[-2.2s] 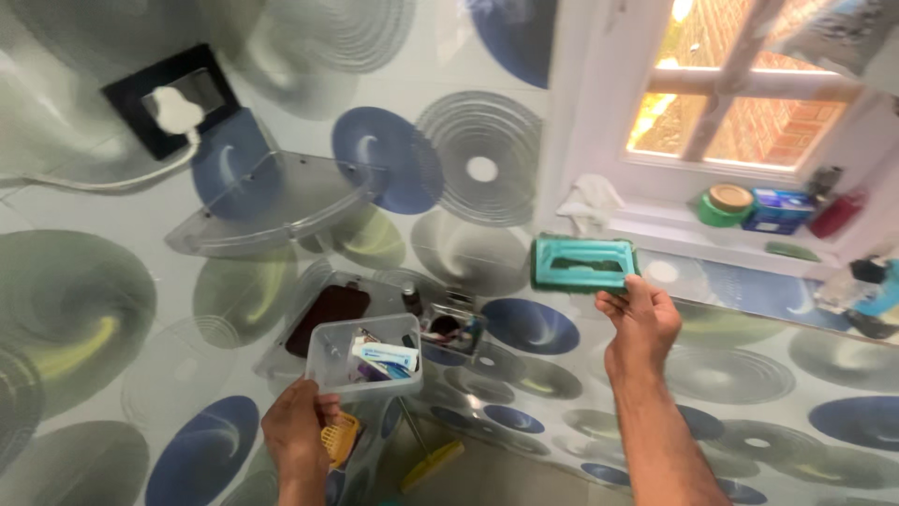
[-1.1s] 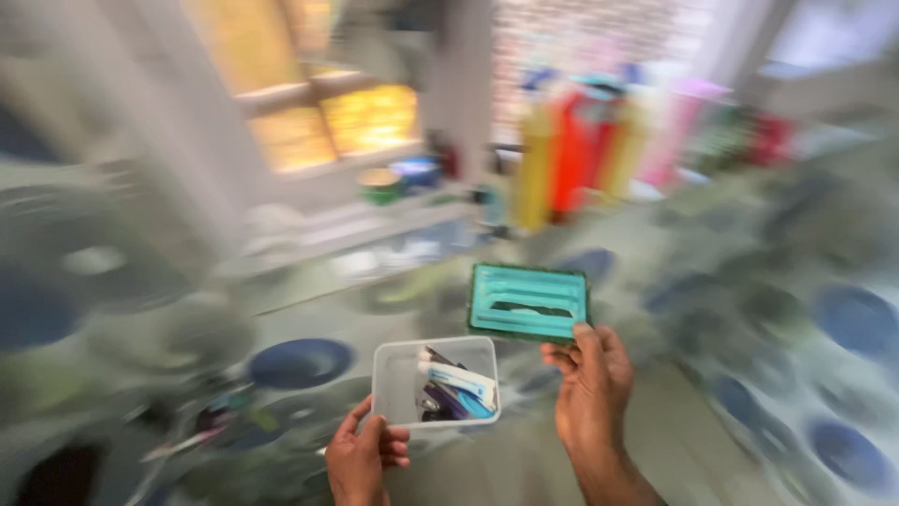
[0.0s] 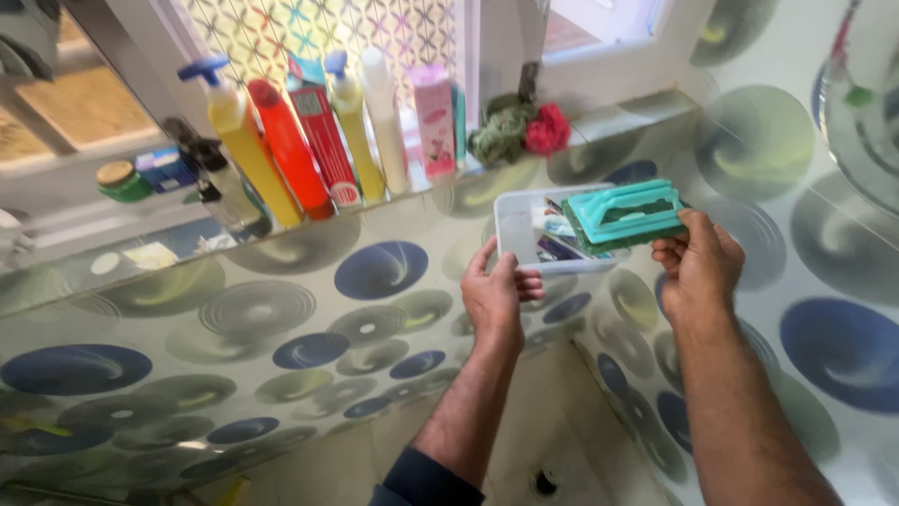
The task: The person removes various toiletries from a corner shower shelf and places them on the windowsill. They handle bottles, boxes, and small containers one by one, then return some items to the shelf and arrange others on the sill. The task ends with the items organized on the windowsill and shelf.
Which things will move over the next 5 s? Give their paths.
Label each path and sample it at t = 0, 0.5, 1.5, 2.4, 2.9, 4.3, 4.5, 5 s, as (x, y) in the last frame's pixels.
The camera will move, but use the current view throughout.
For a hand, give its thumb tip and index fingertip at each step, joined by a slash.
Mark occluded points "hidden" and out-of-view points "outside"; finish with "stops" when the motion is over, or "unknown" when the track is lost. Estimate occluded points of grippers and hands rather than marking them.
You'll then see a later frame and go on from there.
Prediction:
clear plastic box of toiletries: (553, 232) (603, 174) (614, 147) (611, 128) stops
teal scrubber with green pad: (625, 215) (667, 142) (631, 114) (606, 113) stops
left hand: (509, 256)/(498, 238) (582, 183)/(562, 172) (613, 128)/(588, 130) (598, 197)/(563, 188) outside outside outside outside
right hand: (687, 213)/(678, 216) (728, 130)/(721, 136) (693, 92)/(698, 99) (630, 160)/(635, 148) (303, 501)/(279, 445) outside outside outside

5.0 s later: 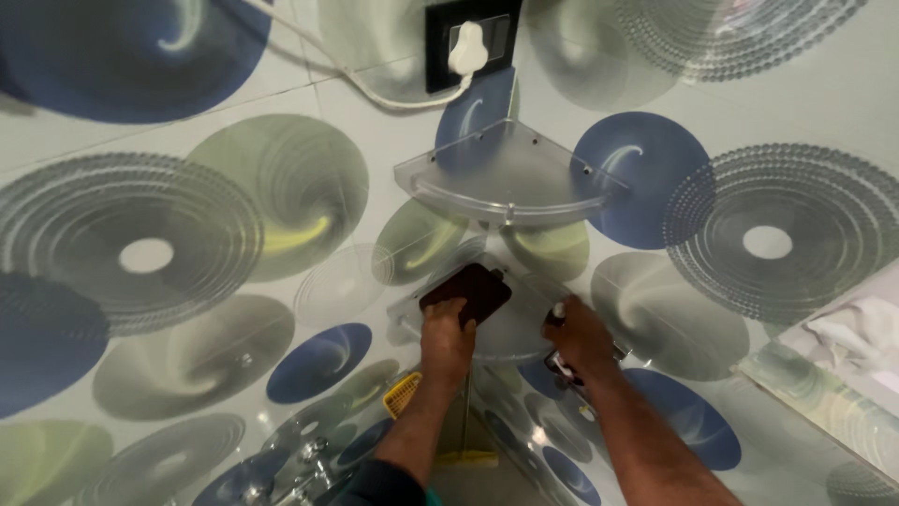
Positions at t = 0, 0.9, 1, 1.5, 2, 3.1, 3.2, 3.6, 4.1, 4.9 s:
dark brown plastic lid: (466, 294) (480, 290) (496, 317) (739, 460) outside hidden hidden hidden hidden hidden
small brown bottle with white cap: (556, 315) (563, 305) (602, 346) outside outside outside stops
left hand: (471, 323)/(463, 300) (481, 334)/(485, 328) (499, 371)/(500, 362) outside outside unknown
right hand: (546, 327)/(564, 308) (552, 319)/(570, 296) (593, 355)/(613, 329) outside outside unknown

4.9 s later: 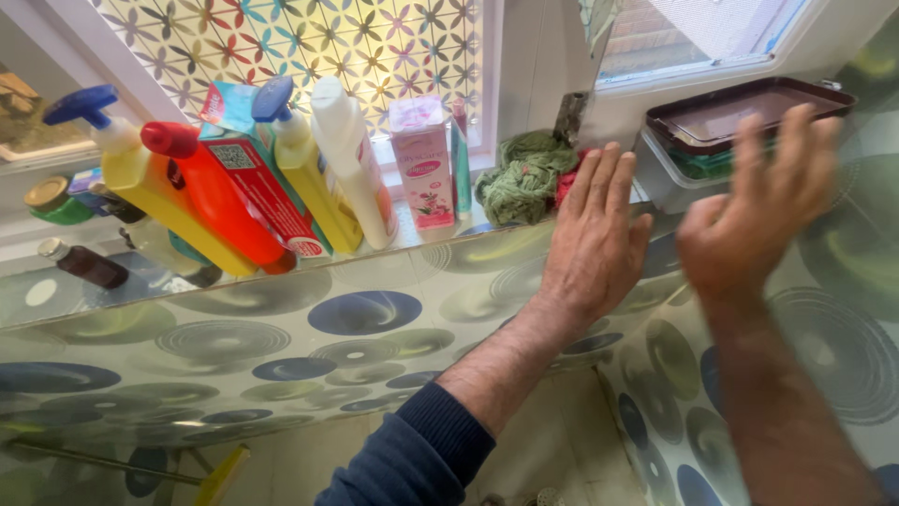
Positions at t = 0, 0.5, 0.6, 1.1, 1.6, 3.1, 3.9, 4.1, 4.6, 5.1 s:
left hand: (645, 217)/(624, 153) (357, 333)/(315, 278) (230, 385)/(164, 343) outside outside outside outside outside outside outside
right hand: (731, 189)/(749, 118) (359, 309)/(337, 267) (226, 371)/(186, 331) outside outside outside outside outside outside outside

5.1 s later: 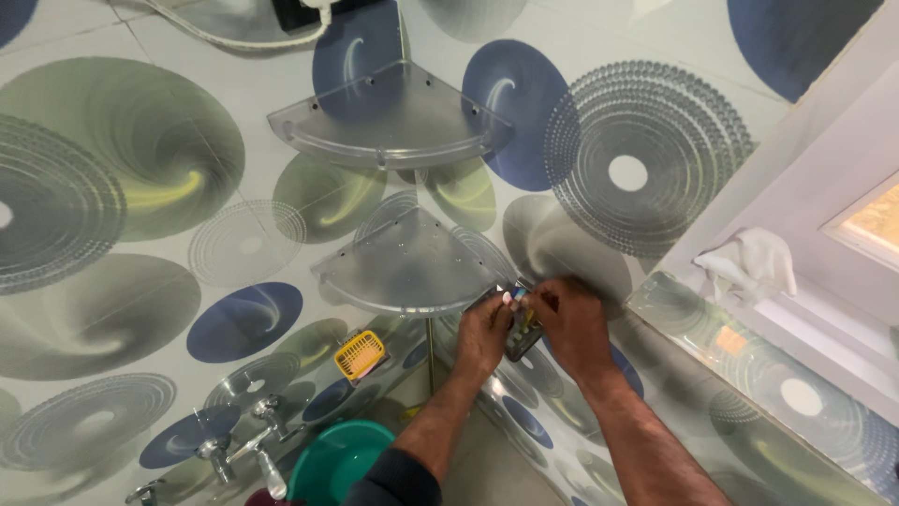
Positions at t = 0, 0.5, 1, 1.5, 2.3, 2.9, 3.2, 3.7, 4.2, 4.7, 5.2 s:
bunch of toothbrushes: (515, 301) (492, 294) (246, 399) outside outside outside outside outside outside stops
left hand: (512, 299)/(514, 309) (499, 289)/(511, 286) (257, 407)/(278, 388) outside outside outside outside outside outside outside unknown
right hand: (528, 297)/(539, 294) (492, 268)/(499, 265) (291, 413)/(270, 388) outside outside outside outside outside outside outside unknown

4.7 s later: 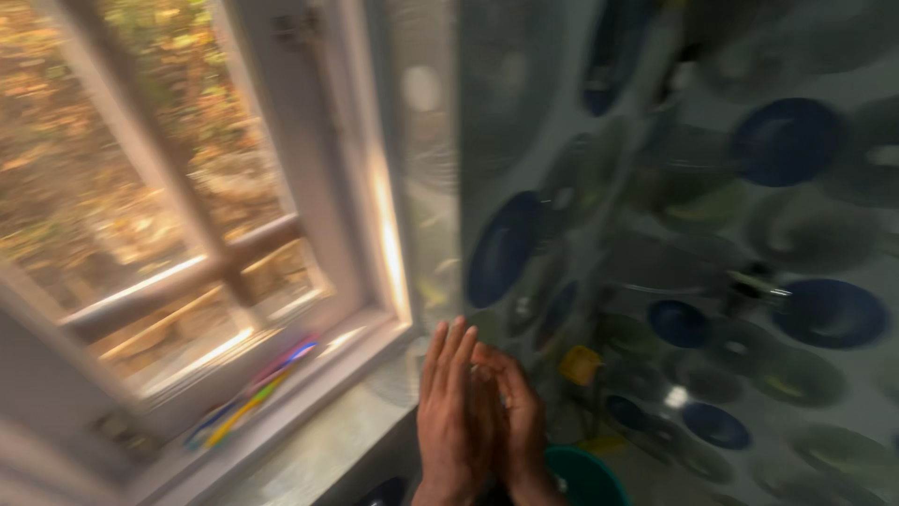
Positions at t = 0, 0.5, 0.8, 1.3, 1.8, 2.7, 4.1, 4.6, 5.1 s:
left hand: (482, 376)/(472, 330) (786, 257)/(787, 188) outside (872, 92)/(834, 31) outside outside outside outside outside
right hand: (476, 373)/(474, 343) (789, 266)/(861, 194) outside (896, 93)/outside (855, 6)/outside outside outside outside outside

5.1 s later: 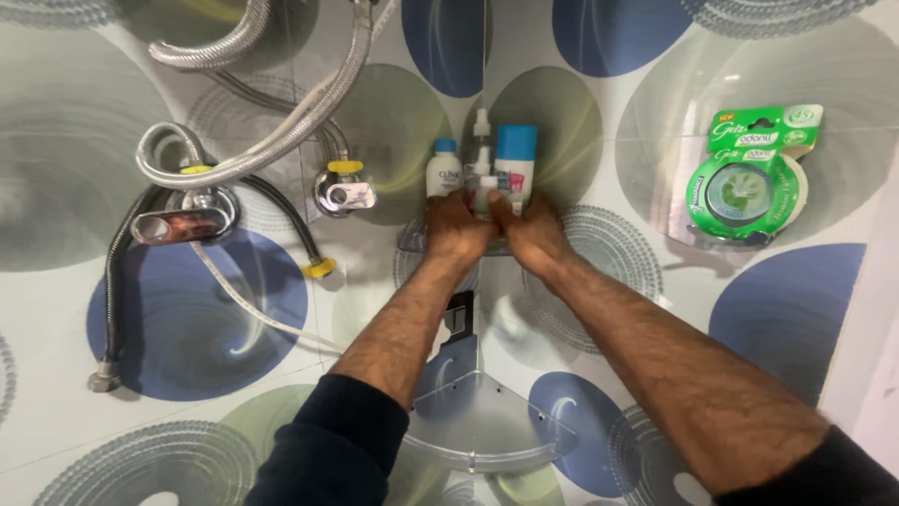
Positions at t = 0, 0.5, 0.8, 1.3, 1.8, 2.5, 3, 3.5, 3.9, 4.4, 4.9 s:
blue-capped can with small pink-capped bottle: (514, 169) (526, 168) (539, 166) (536, 165) (530, 159) (791, 441) outside outside outside hidden hidden
small spray bottle with white-capped bottle: (483, 183) (489, 185) (495, 183) (493, 185) (483, 179) (705, 451) outside outside outside hidden hidden
left hand: (504, 222)/(484, 209) (510, 229)/(478, 202) (512, 230)/(487, 202) (513, 230)/(478, 195) (524, 210)/(482, 178) outside/(702, 412) outside outside outside unknown
right hand: (492, 196)/(490, 211) (494, 195)/(537, 199) (497, 192)/(526, 192) (501, 190)/(529, 178) (501, 189)/(530, 171) (740, 476)/(763, 429) outside outside outside unknown

